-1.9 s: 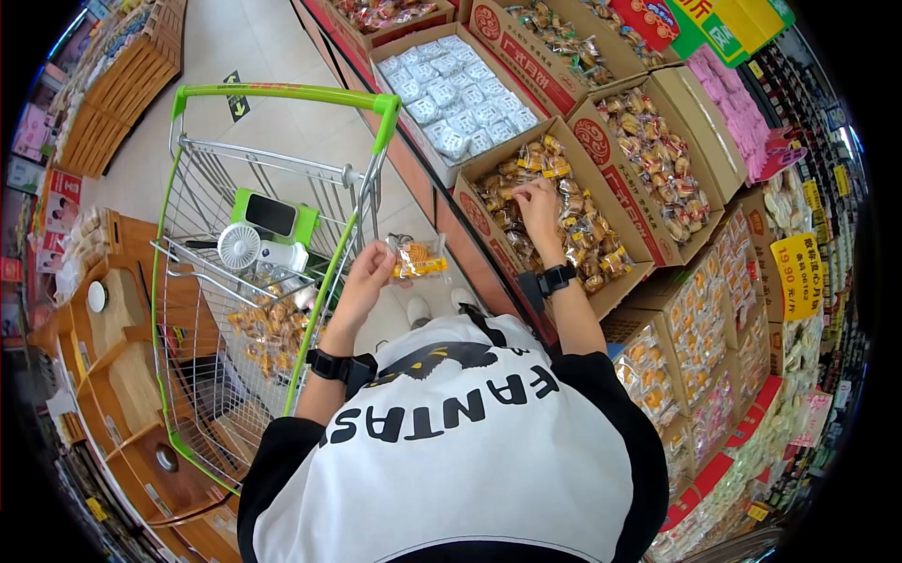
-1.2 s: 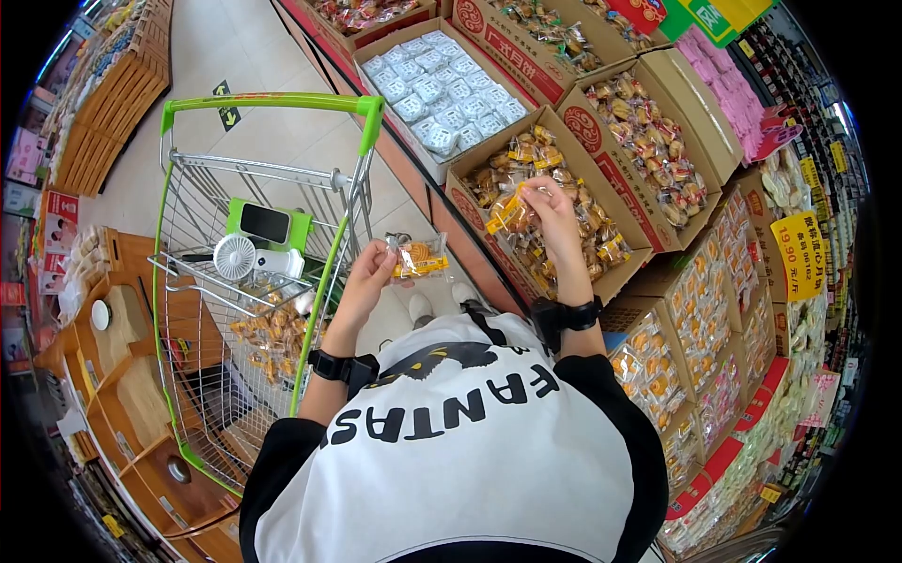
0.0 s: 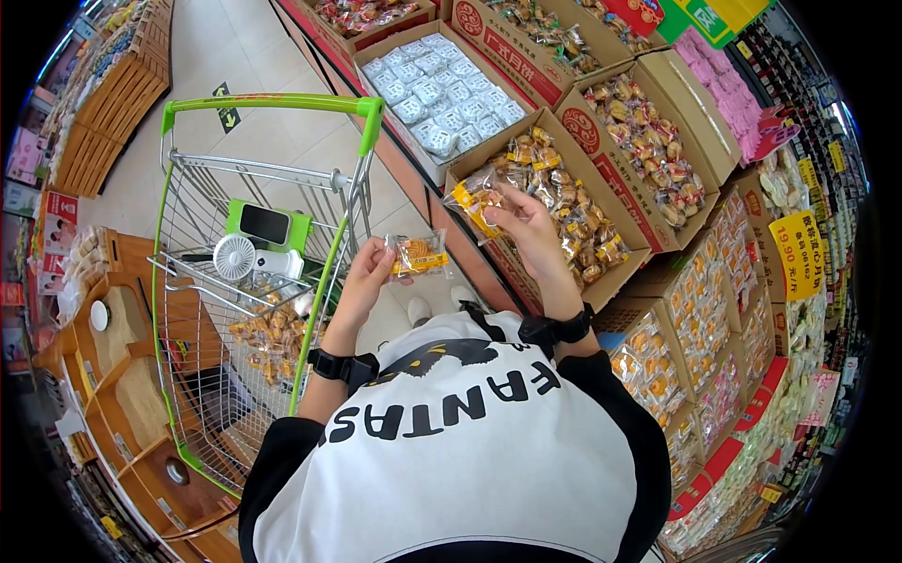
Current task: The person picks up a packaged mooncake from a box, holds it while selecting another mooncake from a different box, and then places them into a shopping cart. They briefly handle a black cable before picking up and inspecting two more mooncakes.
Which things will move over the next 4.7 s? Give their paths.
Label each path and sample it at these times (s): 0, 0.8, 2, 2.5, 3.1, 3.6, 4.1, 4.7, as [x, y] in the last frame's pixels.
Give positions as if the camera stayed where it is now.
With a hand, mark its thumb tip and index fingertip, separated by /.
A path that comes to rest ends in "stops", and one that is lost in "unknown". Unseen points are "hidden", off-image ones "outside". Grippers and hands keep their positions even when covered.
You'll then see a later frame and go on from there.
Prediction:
mooncake in clear and yellow wrapper: [417, 253] [417, 254] [422, 233] [414, 243] [388, 242] [334, 266] [283, 341] [278, 383]
mooncake in clear and yellow wrapper: [481, 207] [465, 214] [440, 254] [429, 258] [395, 261] [347, 283] [292, 348] [287, 386]
left hand: [391, 245]/[396, 252] [391, 246]/[396, 253] [403, 239]/[401, 236] [412, 266]/[400, 239] [401, 279]/[367, 243] [356, 300]/[309, 260] [301, 358]/[261, 343] [279, 390]/[266, 388]
right hand: [489, 209]/[487, 181] [478, 215]/[471, 196] [452, 259]/[440, 235] [442, 268]/[432, 242] [408, 273]/[393, 208] [357, 292]/[334, 248] [300, 350]/[277, 319] [281, 378]/[276, 350]

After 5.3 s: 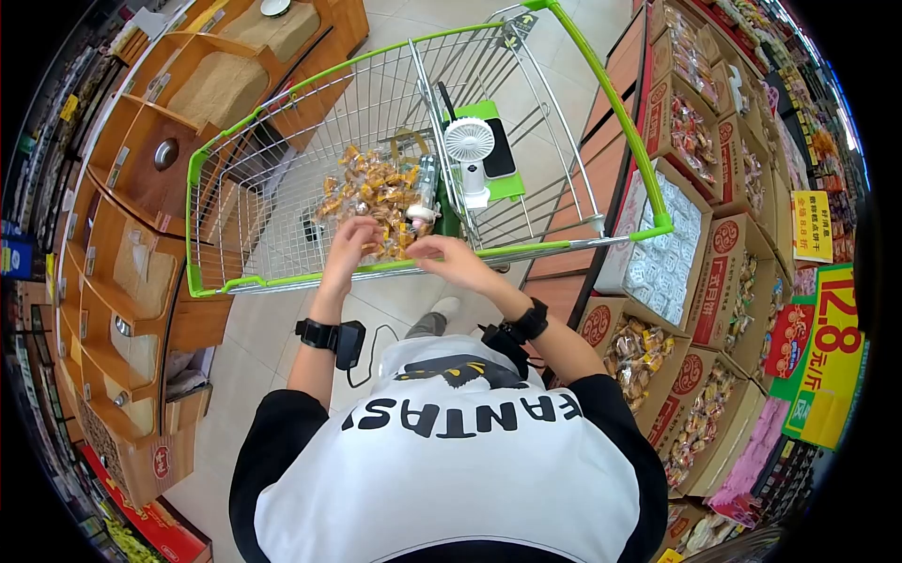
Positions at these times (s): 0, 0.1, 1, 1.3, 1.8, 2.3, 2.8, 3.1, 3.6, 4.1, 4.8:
mooncake in clear and yellow wrapper: hidden hidden hidden hidden hidden [573, 420] [564, 417] [564, 417] [576, 421] [638, 403] [608, 361]
left hand: [367, 223]/[376, 219] [379, 225]/[388, 223] [539, 277]/[545, 279] [572, 301]/[576, 304] [572, 333]/[587, 333] [574, 342]/[589, 342] [572, 339]/[588, 340] [571, 337]/[589, 339] [576, 337]/[589, 337] [594, 354]/[602, 352] [597, 360]/[611, 349]
right hand: [417, 261]/[407, 244] [431, 268]/[420, 254] [557, 314]/[559, 303] [590, 345]/[595, 335] [628, 409]/[630, 404] [591, 414]/[586, 413] [564, 406]/[561, 409] [560, 407]/[556, 410] [578, 415]/[573, 417] [635, 421]/[635, 407] [629, 405]/[642, 378]

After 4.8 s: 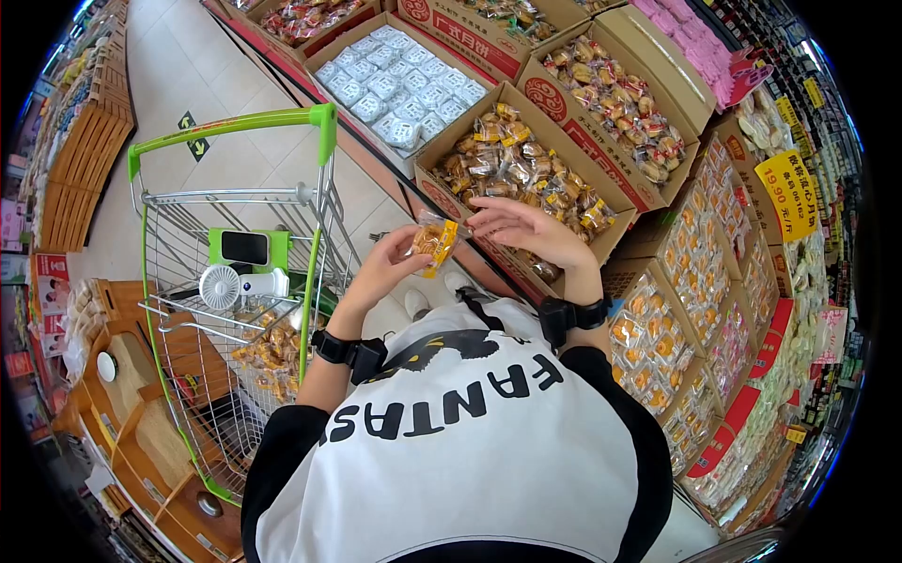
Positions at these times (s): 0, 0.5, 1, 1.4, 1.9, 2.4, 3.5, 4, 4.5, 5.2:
mooncake in clear and yellow wrapper: hidden hidden hidden hidden hidden hidden [556, 193] [559, 162] [542, 162] [511, 180]
left hand: [429, 254]/[430, 226] [437, 251]/[440, 243] [416, 226]/[427, 233] [408, 223]/[422, 240] [402, 223]/[419, 238] [424, 244]/[428, 240] [414, 245]/[419, 240] [408, 246]/[412, 240] stops
right hand: [497, 235]/[475, 201] [469, 263]/[461, 247] [464, 221]/[466, 227] [460, 230]/[463, 242] [467, 223]/[470, 234] [490, 216]/[481, 219] [551, 202]/[548, 195] [573, 156]/[568, 150] [551, 171]/[553, 141] [515, 187]/[519, 158]

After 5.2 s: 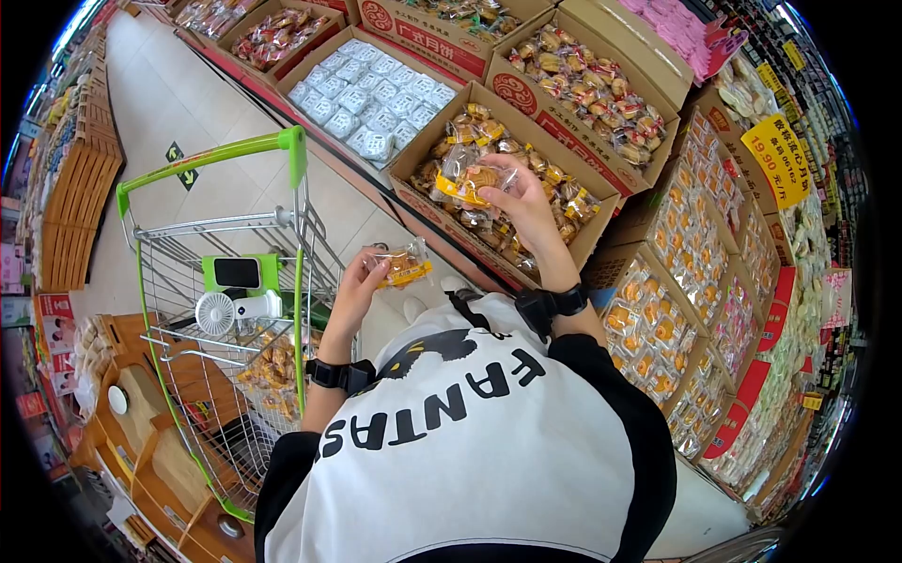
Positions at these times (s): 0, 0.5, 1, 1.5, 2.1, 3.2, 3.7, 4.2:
mooncake in clear and yellow wrapper: [404, 265] [401, 227] [409, 214] [396, 227] [390, 231] [289, 346] [303, 409] [243, 427]
mooncake in clear and yellow wrapper: [476, 182] [433, 238] [423, 240] [411, 252] [401, 250] [303, 356] [313, 410] [251, 425]
left hand: [385, 260]/[389, 255] [386, 230]/[387, 220] [390, 231]/[390, 206] [379, 246]/[379, 212] [402, 273]/[377, 218] [315, 369]/[277, 343] [312, 423]/[292, 412] [248, 444]/[248, 440]
right hand: [480, 188]/[482, 158] [442, 254]/[433, 214] [430, 253]/[429, 219] [421, 263]/[418, 230] [411, 263]/[419, 219] [314, 359]/[282, 330] [307, 407]/[288, 387] [255, 423]/[229, 390]

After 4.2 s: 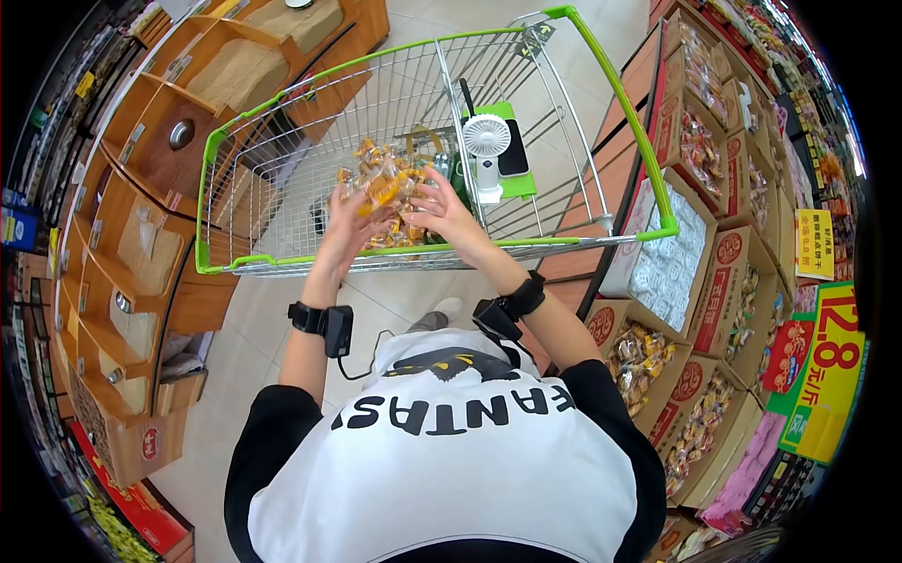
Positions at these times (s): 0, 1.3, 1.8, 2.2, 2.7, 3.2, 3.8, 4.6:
mooncake in clear and yellow wrapper: hidden hidden hidden hidden hidden hidden [595, 421] [620, 422]
left hand: [366, 194]/[351, 183] [539, 290]/[556, 279] [578, 329]/[595, 328] [604, 351]/[608, 353] [603, 351]/[604, 354] [599, 340]/[599, 344] [595, 331]/[596, 336] [595, 319]/[596, 324]
right hand: [409, 211]/[427, 167] [558, 314]/[557, 303] [592, 362]/[598, 352] [608, 421]/[611, 418] [596, 420]/[599, 419] [598, 415]/[599, 414] [598, 413]/[598, 410] [628, 413]/[625, 407]

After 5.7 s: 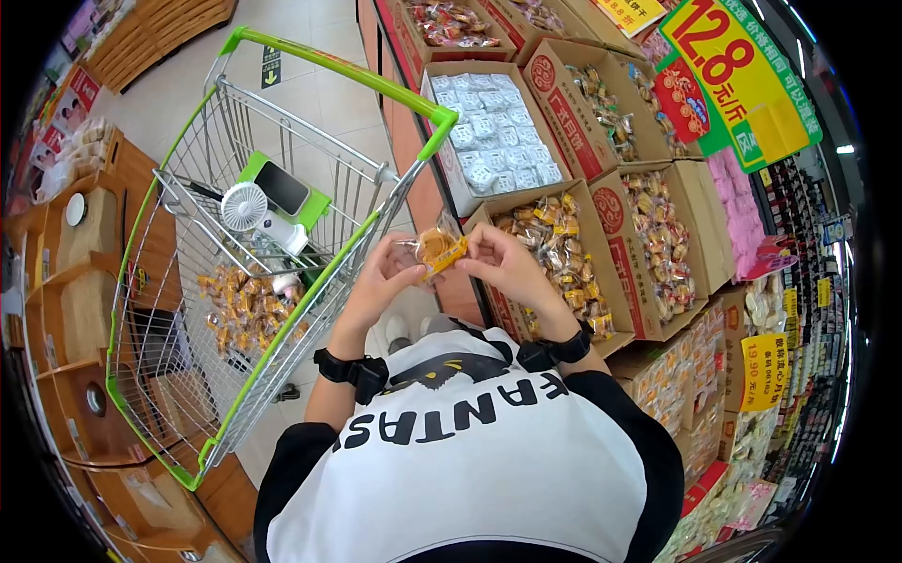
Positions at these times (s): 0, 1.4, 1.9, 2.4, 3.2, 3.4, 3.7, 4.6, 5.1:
mooncake in clear and yellow wrapper: [438, 248] [503, 254] [499, 256] [499, 256] [478, 244] [470, 242] [459, 239] [454, 261] [451, 260]
mooncake in clear and yellow wrapper: hidden hidden hidden [571, 292] [560, 228] [539, 218] [519, 223] [502, 252] [490, 273]
left hand: [423, 267]/[421, 235] [494, 253]/[497, 241] [492, 254]/[493, 243] [490, 254]/[492, 243] [467, 246]/[467, 230] [458, 244]/[458, 226] [447, 242]/[447, 225] [455, 259]/[455, 235] [459, 262]/[463, 251]
right hand: [461, 258]/[479, 251] [586, 290]/[583, 291] [571, 292]/[577, 282] [566, 289]/[573, 287] [561, 271]/[561, 252] [542, 262]/[540, 241] [524, 269]/[517, 245] [509, 286]/[503, 282] [503, 306]/[493, 304]

